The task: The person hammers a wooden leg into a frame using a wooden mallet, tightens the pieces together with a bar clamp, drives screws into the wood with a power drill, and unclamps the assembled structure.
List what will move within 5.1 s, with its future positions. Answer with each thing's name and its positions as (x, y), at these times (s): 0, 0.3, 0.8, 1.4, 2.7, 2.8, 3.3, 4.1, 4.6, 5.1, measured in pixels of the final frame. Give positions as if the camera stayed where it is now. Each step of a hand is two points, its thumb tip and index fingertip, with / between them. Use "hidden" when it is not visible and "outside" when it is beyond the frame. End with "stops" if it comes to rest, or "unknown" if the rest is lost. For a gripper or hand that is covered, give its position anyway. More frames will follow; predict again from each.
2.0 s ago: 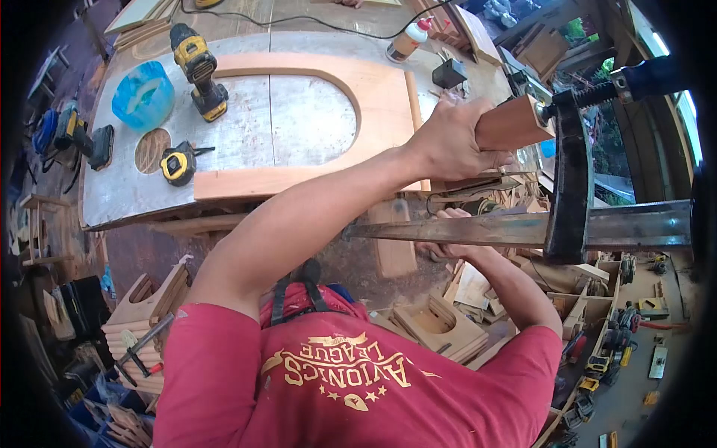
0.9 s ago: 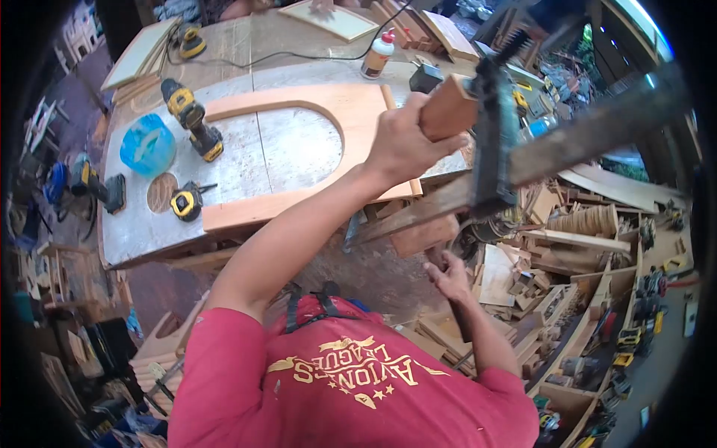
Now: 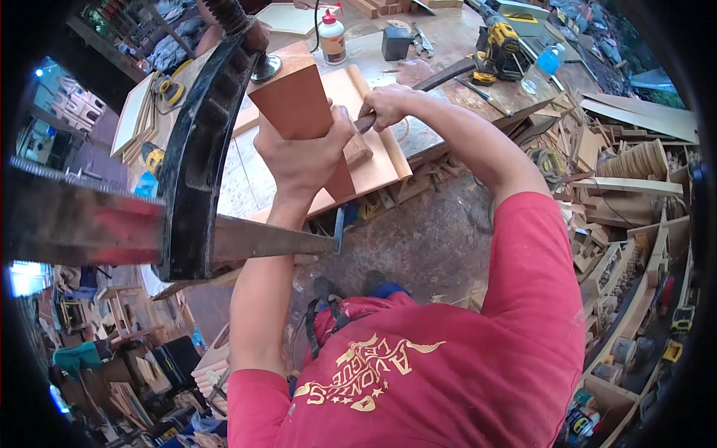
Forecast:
wooden mallet: (365, 123) (367, 123) (405, 167) (404, 248) (351, 283) (363, 280) (356, 257) (346, 243) (361, 242) (370, 250)
long wooden leg: (308, 134) (307, 133) (309, 130) (316, 143) (296, 183) (296, 183) (325, 131) (327, 120) stops
bar clamp with blue handle: (196, 233) (196, 233) (196, 233) (196, 233) (190, 159) (143, 154) stops
left hand: (341, 109)/(319, 98) (339, 113)/(321, 100) (342, 111)/(327, 101) (348, 127)/(314, 97) (237, 243)/(244, 100) (190, 232)/(248, 104) (341, 142)/(348, 109) (337, 142)/(348, 112) (337, 139)/(346, 109) (336, 145)/(347, 112)
right hand: (381, 129)/(364, 121) (383, 129)/(365, 121) (402, 182)/(408, 167) (389, 261)/(393, 258) (331, 278)/(348, 271) (341, 273)/(357, 267) (335, 255)/(354, 248) (332, 243)/(351, 239) (344, 242)/(361, 238) (351, 244)/(367, 242)

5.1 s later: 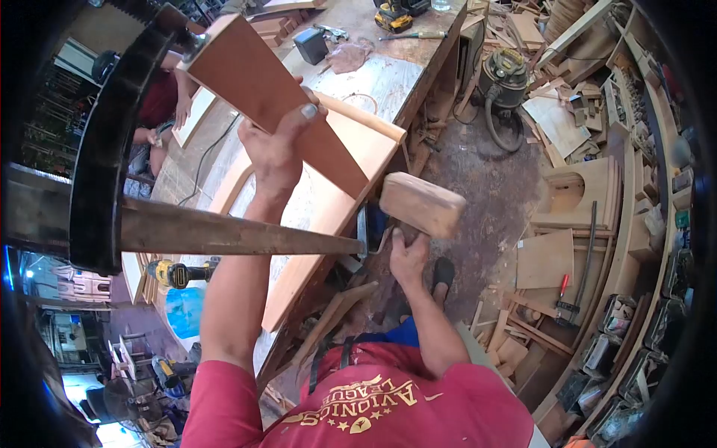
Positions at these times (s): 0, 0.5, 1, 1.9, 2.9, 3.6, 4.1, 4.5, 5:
wooden mallet: (417, 220) (429, 225) (445, 196) (397, 141) (390, 45) (382, 43) stops
wooden panel with arched cutout: (319, 179) (319, 179) (319, 179) (319, 179) (319, 179) (299, 177) (307, 179) (330, 179) (353, 181)
long wooden leg: (289, 114) (290, 114) (295, 117) (272, 176) (302, 225) (297, 240) (296, 234) (266, 216) (233, 170)
bar clamp with blue handle: (118, 224) (118, 224) (118, 224) (118, 224) (118, 224) (164, 306) (162, 343) (41, 280) hidden
left hand: (310, 110)/(301, 83) (307, 108)/(299, 80) (312, 110)/(299, 80) (315, 129)/(295, 88) (310, 369)/(308, 361) (361, 130)/(303, 184) (342, 146)/(331, 160) (354, 106)/(334, 129) (341, 5)/(329, 39)
right hand: (396, 229)/(410, 218) (412, 235)/(427, 224) (439, 220)/(440, 211) (403, 150)/(405, 151) (397, 50)/(393, 40) (408, 69)/(397, 51) (410, 107)/(393, 92) (421, 109)/(391, 105) (454, 82)/(426, 68)

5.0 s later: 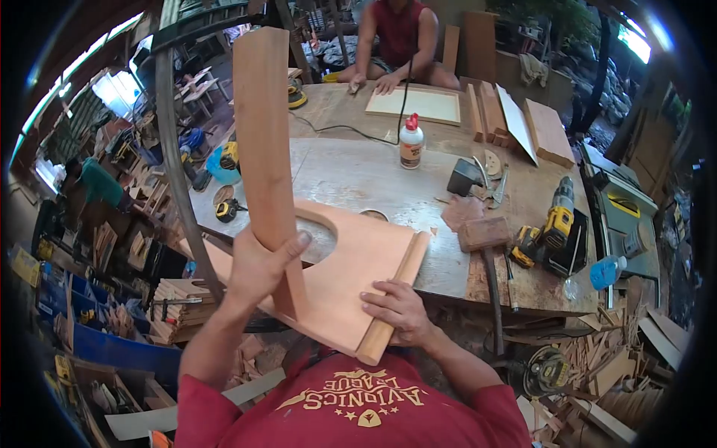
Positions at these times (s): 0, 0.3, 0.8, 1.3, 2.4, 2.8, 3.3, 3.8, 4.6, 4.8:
wooden panel with arched cutout: (342, 263) (324, 274) (339, 219) (338, 219) (333, 265) (353, 240) (367, 238) (367, 220) stops
long wooden leg: (269, 190) (284, 158) (336, 117) (336, 112) (285, 161) (293, 197) (338, 250) (318, 232) (300, 227) (300, 227)
bar clamp with blue handle: (168, 134) (214, 110) (263, 92) (250, 102) (195, 114) (168, 151) (159, 219) (187, 204) (194, 191) (189, 190)
left hand: (307, 236)/(293, 237) (320, 166)/(300, 179) (301, 171)/(299, 155) (212, 171)/(201, 145) (207, 113)/(211, 124) (207, 208)/(225, 215) (254, 285)/(269, 283) (241, 248)/(255, 246) (165, 184)/(191, 167) (171, 179)/(194, 176)
right hand: (374, 333)/(366, 307) (361, 320)/(365, 291) (376, 225)/(393, 199) (376, 214)/(397, 191) (384, 291)/(387, 278) (406, 282)/(395, 267) (425, 289)/(408, 269) (406, 282)/(389, 253) (127, 47)/(160, 47) (127, 54)/(151, 66)

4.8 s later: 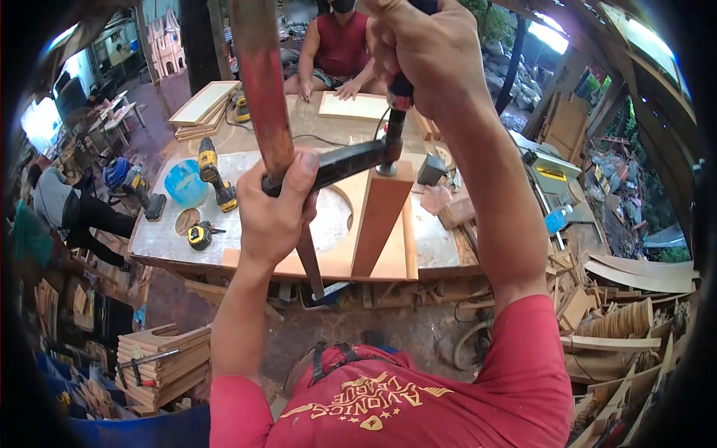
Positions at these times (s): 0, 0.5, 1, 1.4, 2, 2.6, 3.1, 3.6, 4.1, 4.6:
bar clamp with blue handle: (286, 179) (306, 169) (335, 166) (335, 158) (341, 156) (290, 179) (295, 173) (281, 178) (211, 183) (202, 214)
left hand: (311, 154)/(318, 158) (304, 154)/(302, 140) (304, 154)/(309, 153) (323, 166)/(305, 152) (333, 157)/(316, 147) (337, 162)/(323, 149) (333, 165)/(317, 153) (330, 166)/(313, 153) (325, 160)/(313, 146) (331, 169)/(314, 157)
right hand: outside/(370, 7) outside/(376, 14) outside/(377, 9) outside outside (449, 122)/(434, 104) (398, 67)/(391, 56) (413, 246)/(406, 241) (358, 284)/(355, 280) (355, 285)/(352, 281)

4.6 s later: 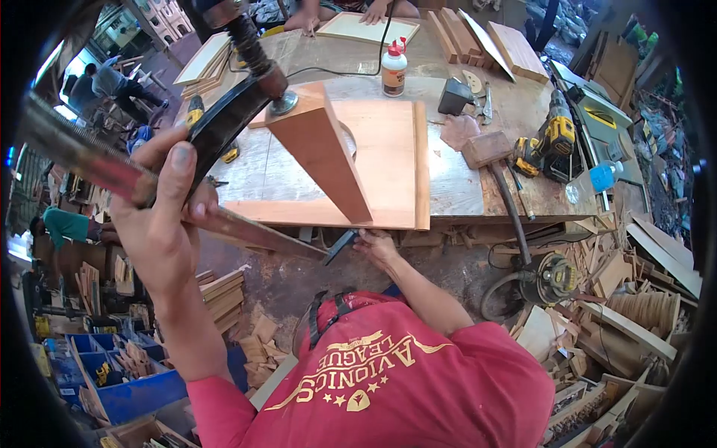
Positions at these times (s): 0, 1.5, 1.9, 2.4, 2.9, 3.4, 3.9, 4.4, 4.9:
bar clamp with blue handle: (157, 193) (173, 209) (175, 212) (190, 227) (186, 232) (187, 227) (199, 234) (195, 229) (203, 223)
left hand: (180, 148)/(182, 130) (196, 161)/(196, 142) (193, 159)/(193, 141) (209, 169)/(201, 152) (211, 184)/(214, 172) (209, 183)/(209, 168) (215, 189)/(209, 165) (213, 189)/(203, 160) (212, 179)/(217, 147)
right hand: (361, 232)/(359, 226) (366, 227)/(370, 207) (366, 226)/(368, 206) (366, 226)/(368, 205) (368, 228)/(368, 205) (375, 225)/(361, 223) (369, 223)/(353, 226) (366, 223)/(353, 224) (378, 222)/(379, 199)

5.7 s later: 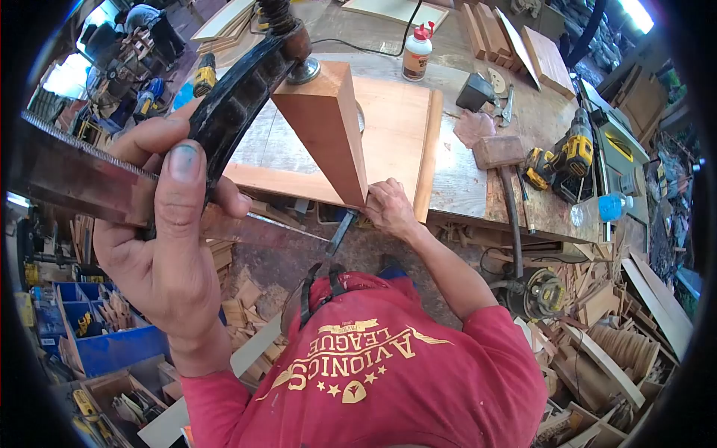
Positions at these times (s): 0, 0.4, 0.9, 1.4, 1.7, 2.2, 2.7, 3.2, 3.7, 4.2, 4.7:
bar clamp with blue handle: (162, 202) (160, 200) (159, 205) (160, 212) (157, 212) (163, 220) (200, 206) (217, 209) (169, 220) (167, 219) (165, 216)
left hand: (170, 155)/(183, 113) (176, 152)/(189, 117) (173, 157)/(182, 119) (177, 154)/(182, 120) (173, 163)/(178, 125) (188, 172)/(191, 125) (201, 175)/(200, 131) (210, 186)/(201, 168) (207, 189)/(194, 167) unknown
right hand: (367, 209)/(368, 193) (367, 210)/(368, 190) (368, 208)/(370, 186) (350, 222)/(356, 211) (349, 219)/(351, 210) (349, 219)/(353, 210) (350, 220)/(352, 209) (353, 219)/(354, 212) (375, 202)/(370, 189) unknown

